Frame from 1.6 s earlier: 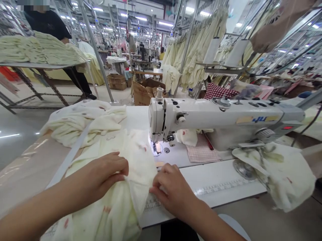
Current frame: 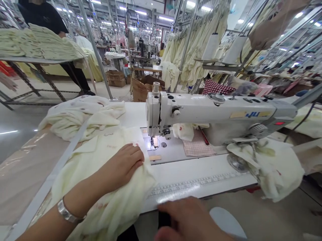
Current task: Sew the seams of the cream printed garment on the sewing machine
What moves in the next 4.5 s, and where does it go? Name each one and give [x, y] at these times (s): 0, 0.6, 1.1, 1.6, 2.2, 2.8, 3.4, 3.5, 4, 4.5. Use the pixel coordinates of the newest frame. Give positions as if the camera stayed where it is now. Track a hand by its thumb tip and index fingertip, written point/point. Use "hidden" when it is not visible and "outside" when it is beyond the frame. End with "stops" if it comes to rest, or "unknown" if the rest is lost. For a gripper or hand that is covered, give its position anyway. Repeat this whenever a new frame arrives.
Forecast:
cream printed garment: [103, 184] [107, 188] [108, 187] [108, 179] [116, 165] [121, 162] [115, 154] [111, 159] [93, 158] [100, 165]
left hand: [141, 160]/[139, 166] [139, 162]/[141, 166] [148, 157]/[147, 163] [147, 170]/[151, 166] [151, 154]/[154, 147] [149, 154]/[153, 153] [145, 139]/[146, 133] [145, 156]/[152, 147] [109, 181]/[112, 158] [137, 162]/[141, 163]
right hand: [153, 239]/[156, 223] outside/[138, 237] [158, 201]/[151, 207] [161, 193]/[153, 198] [159, 166]/[155, 168] [159, 165]/[156, 167] [152, 155]/[146, 154] [127, 180]/[119, 172] [117, 152]/[111, 146] [148, 180]/[154, 176]

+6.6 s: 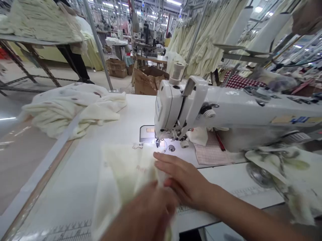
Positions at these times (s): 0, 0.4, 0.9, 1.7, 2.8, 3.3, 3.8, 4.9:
cream printed garment: [128, 187] [140, 195] [150, 193] [149, 176] [87, 191] stops
left hand: [162, 211]/[172, 214] [154, 171]/[160, 158] [158, 166]/[159, 156] [157, 151]/[153, 143] unknown
right hand: [167, 180]/[156, 166] [155, 187]/[155, 155] [169, 169]/[164, 152] [168, 152]/[168, 145] [211, 182]/[206, 157] [190, 191]/[184, 166] outside unknown

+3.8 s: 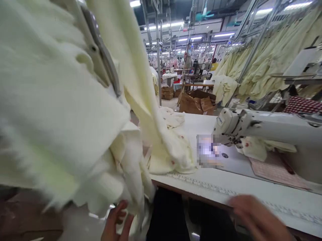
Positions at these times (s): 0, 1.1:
cream printed garment: [75, 127] [145, 155]
left hand: [132, 211]/[125, 203] [168, 119]/[156, 116]
right hand: [236, 211]/[226, 201] outside/[207, 226]

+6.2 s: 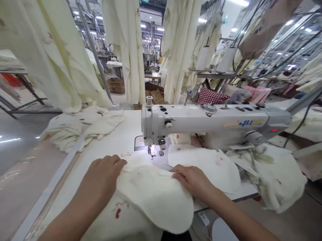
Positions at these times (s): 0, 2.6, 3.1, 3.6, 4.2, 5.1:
cream printed garment: [131, 201] [124, 187] [127, 189] [121, 189] [119, 180] [117, 187]
rounded cream fabric piece: [209, 165] [209, 165] [216, 160] [213, 165] stops
left hand: [113, 169]/[124, 166] [148, 163]/[151, 155] [147, 164]/[150, 159] [153, 181]/[152, 168] [145, 162]/[146, 150] [137, 156]/[136, 155]

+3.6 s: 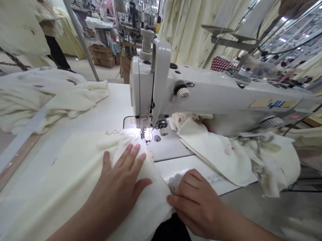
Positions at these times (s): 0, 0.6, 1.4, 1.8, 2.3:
cream printed garment: [101, 187] [99, 174] [96, 183] [75, 232] hidden
left hand: [147, 174]/[145, 156] [137, 149]/[138, 134] [126, 142]/[125, 140] [71, 158]/[99, 154] unknown
right hand: [175, 201]/[166, 201] [156, 177]/[148, 175] [142, 198]/[143, 187] [163, 183]/[163, 186] outside

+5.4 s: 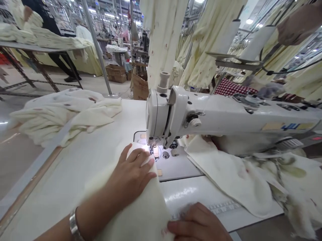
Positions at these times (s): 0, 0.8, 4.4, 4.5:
cream printed garment: [131, 204] [115, 183] [79, 233] [100, 219]
left hand: [153, 170]/[153, 161] [151, 190]/[157, 180] [115, 127]/[111, 125] [129, 137]/[131, 135]

